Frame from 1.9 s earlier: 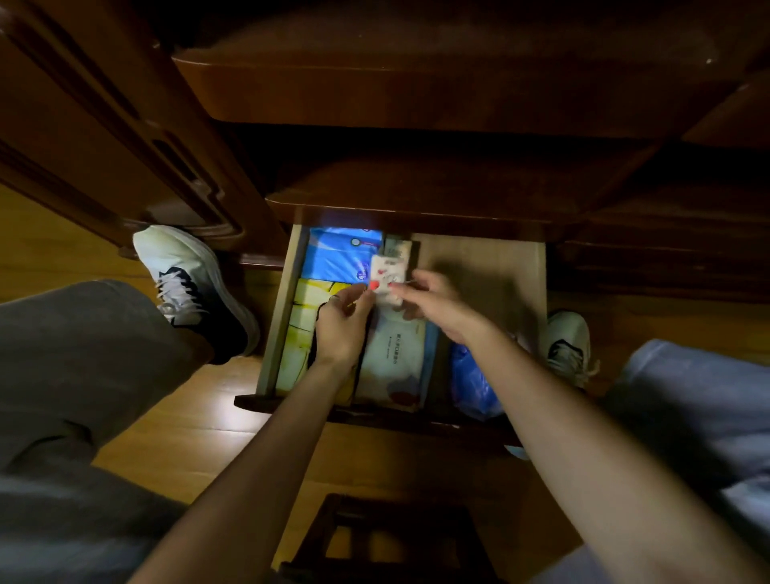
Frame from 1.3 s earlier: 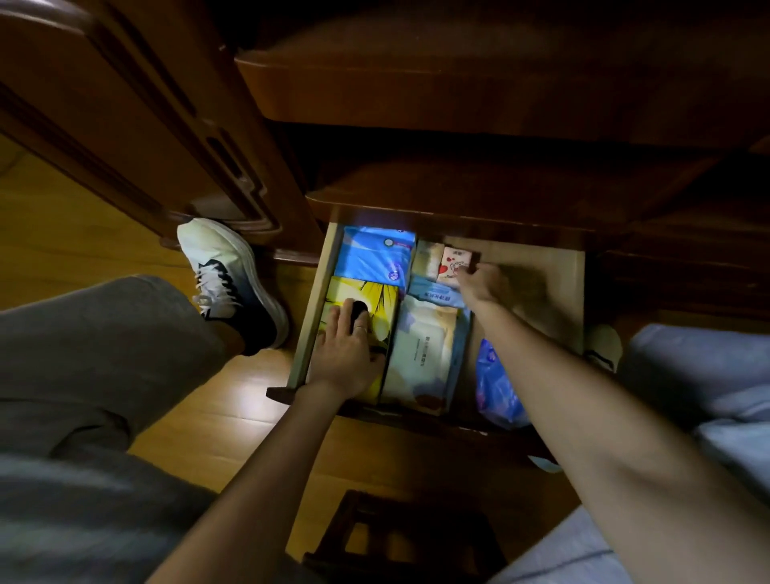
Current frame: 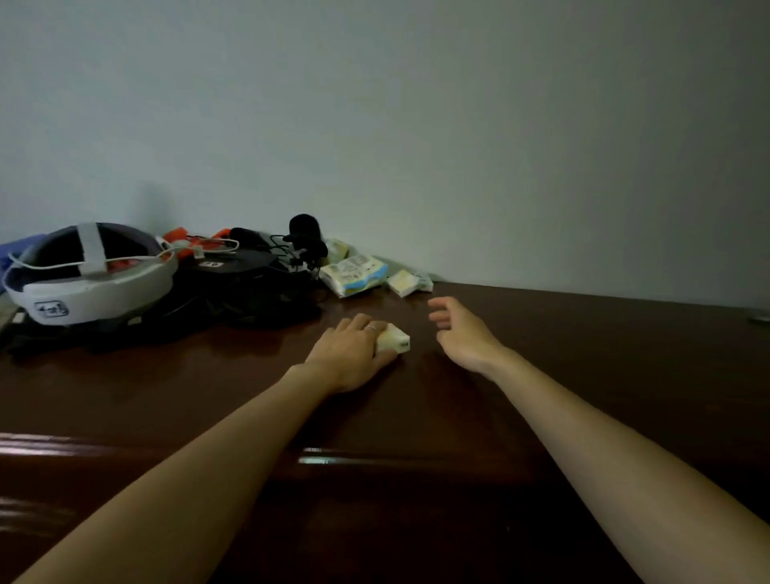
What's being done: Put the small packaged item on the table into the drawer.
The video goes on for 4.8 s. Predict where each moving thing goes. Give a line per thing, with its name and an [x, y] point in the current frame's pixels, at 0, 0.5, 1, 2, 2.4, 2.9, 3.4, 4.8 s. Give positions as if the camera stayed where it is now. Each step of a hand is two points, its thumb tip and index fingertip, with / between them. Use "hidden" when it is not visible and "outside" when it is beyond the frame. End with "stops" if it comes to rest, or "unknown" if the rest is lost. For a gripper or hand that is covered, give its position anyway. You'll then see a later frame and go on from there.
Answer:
cream pocket tissue pack: [392, 340] [373, 304] [376, 308] [348, 520] [346, 553] outside outside outside
cream pocket tissue pack: [403, 283] [392, 282] [406, 311] [460, 420] [474, 450] outside outside outside
white cartoon pocket tissue pack: [423, 282] hidden hidden hidden hidden outside outside outside
yellow and blue soft tissue pack: [354, 275] [354, 275] [366, 272] [385, 361] stops
left hand: [397, 352]/[386, 322] [379, 310]/[365, 285] [387, 312]/[360, 302] [365, 526]/[358, 522] [368, 549]/[350, 540] outside outside outside
right hand: [442, 334]/[429, 302] [386, 286]/[398, 277] [396, 312]/[413, 305] [437, 431]/[471, 389] [452, 462]/[472, 419] outside outside outside

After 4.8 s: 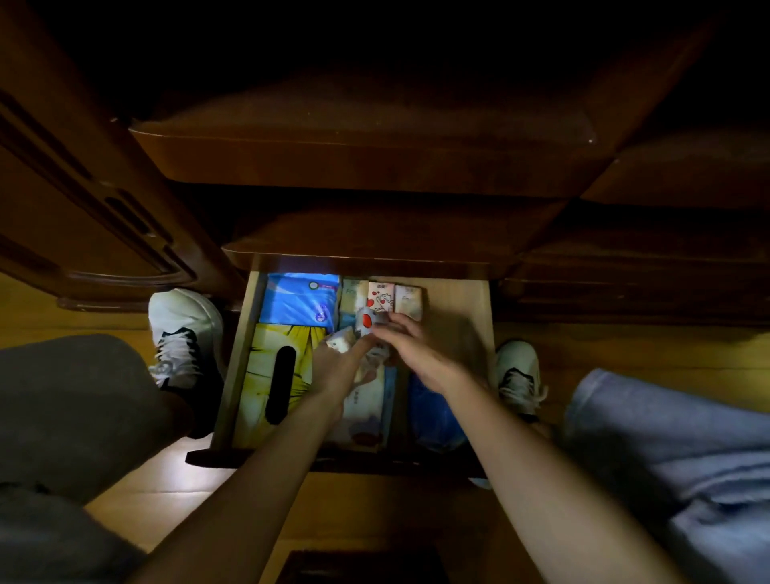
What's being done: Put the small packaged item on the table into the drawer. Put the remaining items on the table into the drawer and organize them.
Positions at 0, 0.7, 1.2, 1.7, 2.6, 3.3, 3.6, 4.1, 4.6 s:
cream pocket tissue pack: [340, 342] [344, 342] [370, 341] [391, 341] [412, 335] stops
white cartoon pocket tissue pack: [371, 328] [432, 306] stops
left hand: [377, 338]/[369, 336] [363, 357]/[351, 336] [379, 367]/[367, 337] [374, 376]/[384, 355] [367, 385]/[367, 370] [371, 377]/[370, 367] [330, 291]/[333, 276] outside outside
right hand: [373, 322]/[381, 315] [432, 318]/[447, 300] [381, 329]/[385, 321] [397, 347]/[400, 330] [407, 349]/[428, 326] [413, 336]/[429, 318] [416, 294]/[412, 281] outside outside

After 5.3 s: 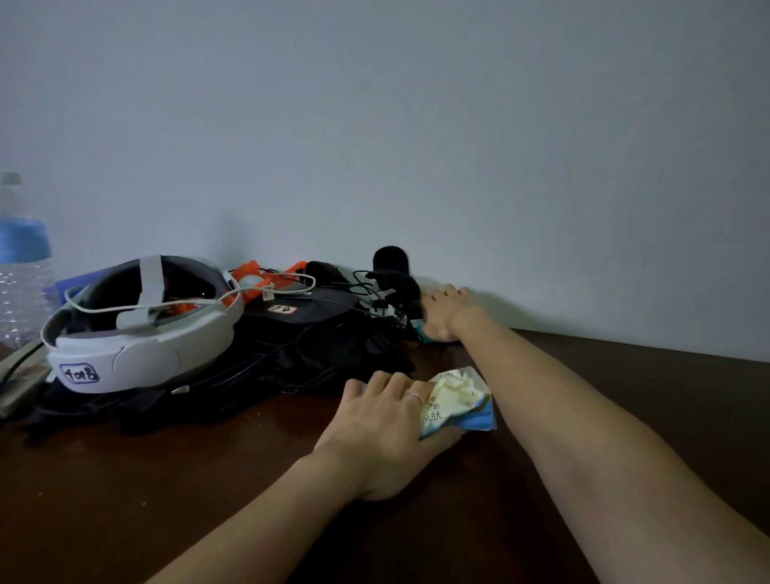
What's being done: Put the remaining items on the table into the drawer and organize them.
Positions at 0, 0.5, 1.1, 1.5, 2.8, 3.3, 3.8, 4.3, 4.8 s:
cream pocket tissue pack: [462, 308] [479, 311] hidden hidden outside outside outside outside outside
yellow and blue soft tissue pack: [456, 402] [457, 403] [455, 400] [490, 455] outside outside outside outside outside
left hand: [461, 426]/[428, 384] [465, 431]/[429, 382] [461, 425]/[426, 379] [501, 491]/[441, 429] outside outside outside outside outside
right hand: [425, 323]/[426, 301] [472, 327]/[480, 298] [482, 332]/[478, 332] [550, 472]/[528, 457] outside outside outside outside outside

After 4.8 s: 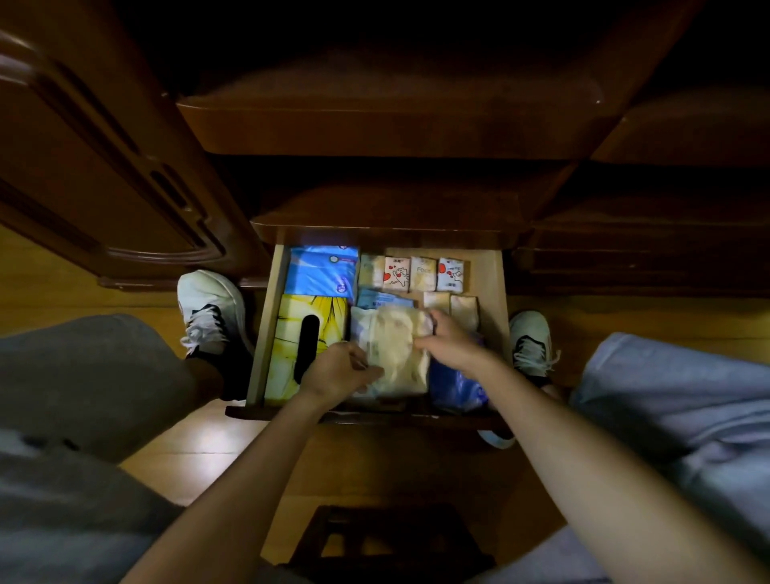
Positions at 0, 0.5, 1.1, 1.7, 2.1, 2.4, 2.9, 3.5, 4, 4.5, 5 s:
yellow and blue soft tissue pack: [398, 352] [452, 367] [457, 372] [453, 370] [454, 371] [457, 377] stops
teal and white wipes packet: outside outside outside outside outside outside outside outside outside [396, 127] [379, 355]
left hand: [382, 371]/[368, 372] [430, 371]/[430, 354] [443, 392]/[437, 345] [444, 393]/[438, 335] [436, 393]/[439, 337] [417, 310]/[412, 299] outside outside outside [391, 112]/[389, 101] [368, 346]/[361, 338]
right hand: [413, 340]/[413, 313] [469, 349]/[464, 325] [471, 343]/[463, 328] [469, 355]/[466, 336] [474, 349]/[482, 331] [468, 354]/[471, 324] outside outside outside [404, 106]/outside [389, 348]/[401, 321]

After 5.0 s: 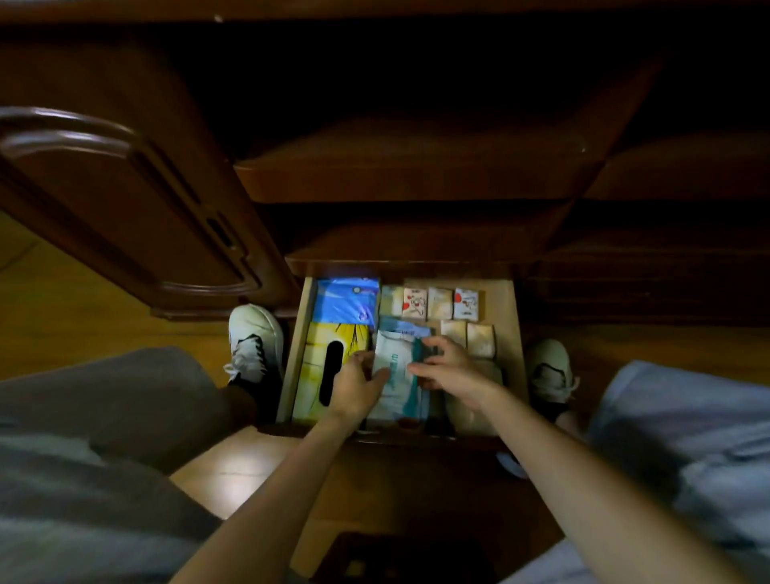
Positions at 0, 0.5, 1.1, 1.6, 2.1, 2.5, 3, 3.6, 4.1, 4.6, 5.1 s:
pink cartoon pocket tissue pack: [414, 303] [414, 303] [414, 303] [414, 303] [414, 303] [414, 303] [414, 303] [442, 311] [466, 317] [474, 329] [482, 341]
pale green pocket tissue pack: [391, 301] [391, 301] [391, 301] [391, 301] [391, 301] [391, 301] [391, 301] [421, 309] [447, 316] [448, 340] [456, 339]
cream pocket tissue pack: [454, 334] [454, 334] [454, 334] [446, 350] [446, 416] stops
cream pocket tissue pack: [440, 303] [440, 303] [440, 303] [440, 303] [440, 303] [437, 301] [449, 364] [449, 379] [449, 379] [449, 379] hidden
white cartoon pocket tissue pack: [466, 305] [466, 305] [466, 305] [466, 305] [466, 305] [472, 326] [481, 355] [480, 385] stops
yellow and blue soft tissue pack: [472, 407] [472, 407] [473, 384] [381, 332] [393, 338] [384, 336] [378, 331] [364, 332] [373, 326] [386, 333] [391, 333]
dark blue soft plastic pack: hidden hidden hidden [354, 332] [364, 330] [353, 328] [349, 322] [333, 325] [343, 320] [354, 325] [360, 325]
left hand: [388, 368]/[381, 361] [401, 381]/[407, 366] [452, 387]/[431, 345] [380, 338]/[363, 331] [394, 343]/[376, 332] [383, 340]/[367, 331] [380, 335]/[364, 324] [366, 336]/[349, 326] [376, 332]/[358, 321] [386, 339]/[369, 327] [393, 338]/[375, 331]
right hand: [408, 371]/[418, 346] [447, 363]/[458, 338] [458, 378]/[468, 364] [458, 388]/[442, 351] [464, 422]/[449, 396] [438, 321]/[435, 293] [452, 368]/[449, 351] [405, 320]/[394, 291] [458, 330]/[446, 315] [450, 352]/[459, 321] [430, 406]/[430, 342]

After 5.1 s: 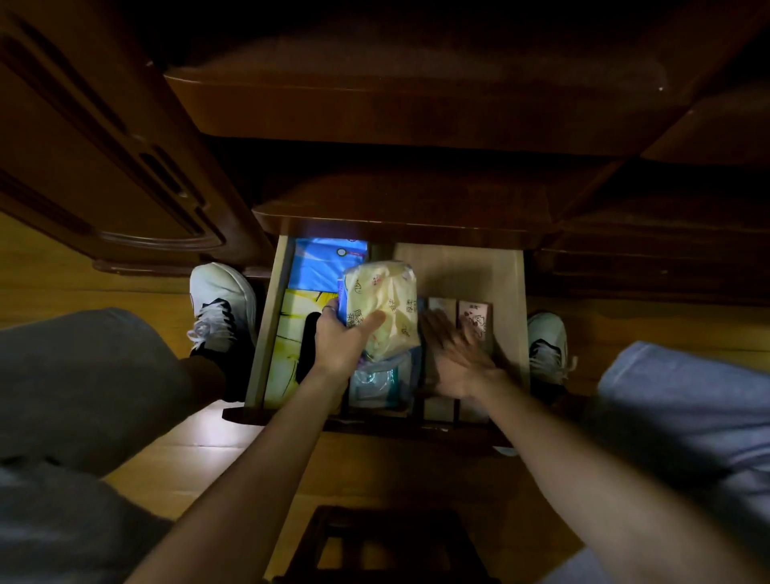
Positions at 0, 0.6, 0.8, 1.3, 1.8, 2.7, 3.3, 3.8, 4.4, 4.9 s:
yellow and blue soft tissue pack: [381, 311] [385, 314] [382, 313] [434, 330] [474, 378] [470, 380] [466, 380] [465, 376] [474, 383] [474, 383]
dark blue soft plastic pack: [344, 299] [346, 300] [344, 301] [429, 379] hidden hidden hidden hidden hidden hidden
left hand: [383, 315]/[362, 305] [384, 318]/[364, 305] [383, 317]/[362, 304] [424, 338]/[418, 320] [450, 381]/[455, 346] [458, 376]/[445, 358] [456, 409]/[458, 343] [457, 404]/[461, 347] [463, 315]/[460, 298] [459, 310]/[464, 295]
right hand: [419, 386]/[422, 316] [427, 393]/[429, 322] [430, 389]/[430, 325] [500, 305]/[498, 279] [473, 353]/[475, 323] [474, 365]/[473, 329] [486, 383]/[475, 347] [479, 368]/[470, 342] [496, 354]/[494, 339] [497, 331]/[499, 327]

